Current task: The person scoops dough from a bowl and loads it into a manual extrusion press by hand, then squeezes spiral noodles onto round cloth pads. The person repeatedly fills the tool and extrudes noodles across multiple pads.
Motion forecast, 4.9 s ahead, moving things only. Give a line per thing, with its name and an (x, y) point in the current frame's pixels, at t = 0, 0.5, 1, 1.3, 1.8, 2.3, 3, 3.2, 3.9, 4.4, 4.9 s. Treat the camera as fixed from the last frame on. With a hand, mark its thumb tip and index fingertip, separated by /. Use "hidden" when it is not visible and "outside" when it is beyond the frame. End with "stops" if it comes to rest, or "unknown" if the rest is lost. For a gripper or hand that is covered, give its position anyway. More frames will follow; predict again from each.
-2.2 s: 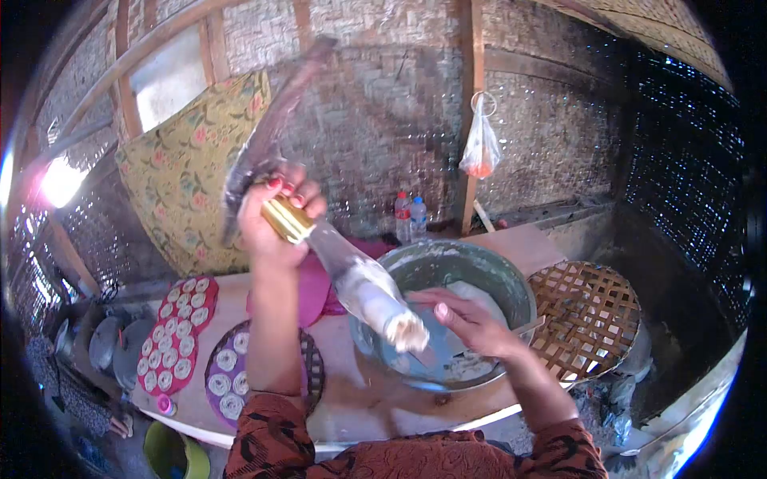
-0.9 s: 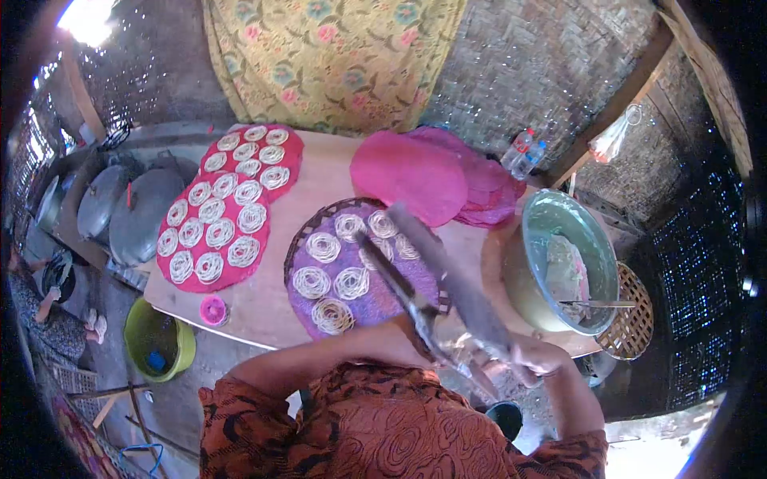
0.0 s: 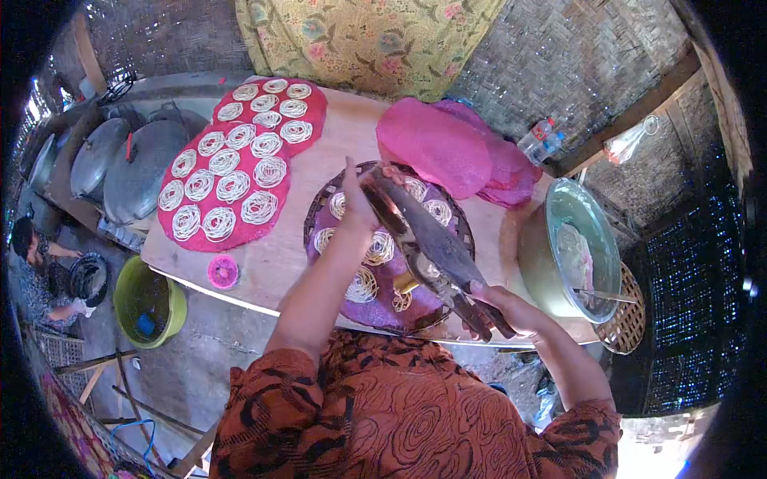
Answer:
wooden press handle with brass cylinder: (422, 266) (422, 272) (419, 273) (430, 258) (433, 227) (434, 228) (412, 228) (414, 227) (468, 212) (468, 227) (473, 229)
wooden press handle with white plunger: (439, 244) (442, 250) (432, 257) (448, 239) (448, 210) (448, 208) (425, 216) (426, 212) (483, 202) (481, 212) (484, 217)
left hand: (347, 157)/(382, 173) (341, 155)/(372, 169) (349, 173)/(374, 187) (360, 141)/(384, 160) (361, 126)/(384, 140) (360, 129)/(382, 142) (344, 137)/(360, 152) (341, 140)/(354, 155) (398, 104)/(426, 128) (398, 131)/(421, 147) (408, 130)/(428, 148)
right hand: (479, 282)/(466, 315) (483, 293)/(476, 320) (463, 294)/(463, 316) (491, 265)/(469, 299) (482, 233)/(474, 266) (488, 232)/(480, 265) (475, 214)/(433, 231) (451, 225)/(420, 230) (512, 226)/(492, 259) (510, 226)/(507, 258) (514, 233)/(508, 263)

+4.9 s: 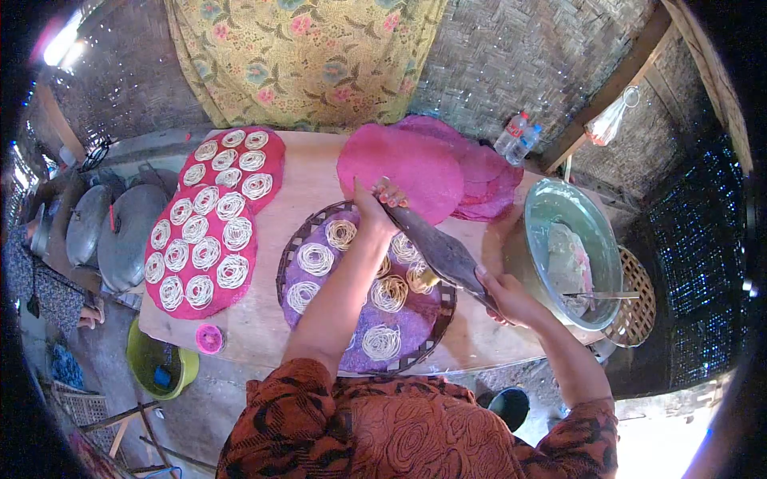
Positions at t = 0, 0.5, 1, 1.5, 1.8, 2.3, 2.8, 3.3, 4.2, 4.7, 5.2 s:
wooden press handle with brass cylinder: (436, 271) (443, 269) (395, 237) (245, 363) (246, 396) (334, 378) (547, 267) (546, 287) (607, 323) (588, 215) (610, 173)
wooden press handle with white plunger: (446, 255) (455, 254) (402, 226) (258, 390) (263, 409) (348, 364) (586, 260) (583, 273) (693, 334) (692, 262) (620, 223)
left hand: (355, 173)/(376, 190) (371, 179)/(385, 195) (277, 156)/(300, 176) (89, 318)/(135, 368) (98, 362)/(153, 406) (224, 304)/(260, 288) (391, 338)/(409, 330) (387, 331)/(393, 317) (625, 319)/(622, 306) (596, 236)/(599, 225) (615, 189)/(614, 178)
right hand: (479, 270)/(480, 299) (490, 256)/(450, 272) (426, 278)/(422, 262) (433, 258)/(437, 255) (440, 276)/(444, 271) (403, 389)/(404, 367) (575, 320)/(545, 320) (584, 326)/(556, 324) (676, 357)/(687, 323) (702, 225)/(706, 218) (608, 300)/(606, 295)

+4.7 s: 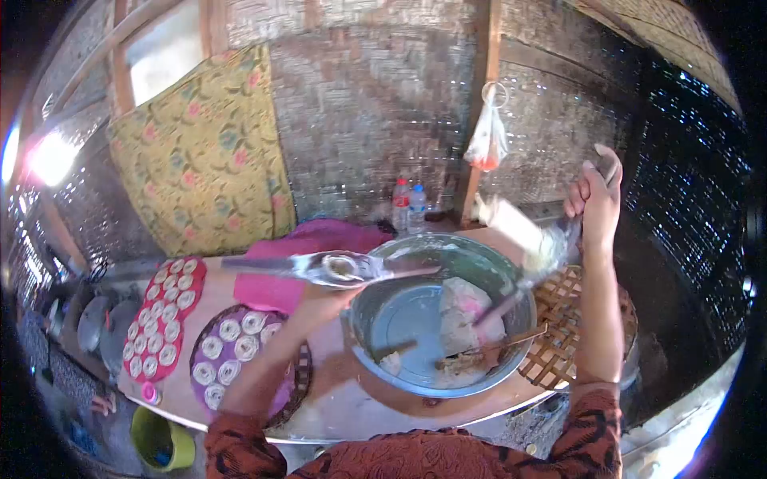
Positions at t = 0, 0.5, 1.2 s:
wooden press handle with brass cylinder: (336, 268) (363, 210) (394, 252)
wooden press handle with white plunger: (542, 249) (409, 257) (409, 257)
wooden dough spatula: (497, 345) (486, 348) (440, 354)
left hand: (368, 286)/(374, 272) (383, 222)/(380, 210) (411, 260)/(410, 240)
right hand: (580, 172)/(587, 155) (489, 351)/(491, 344) (446, 354)/(428, 350)

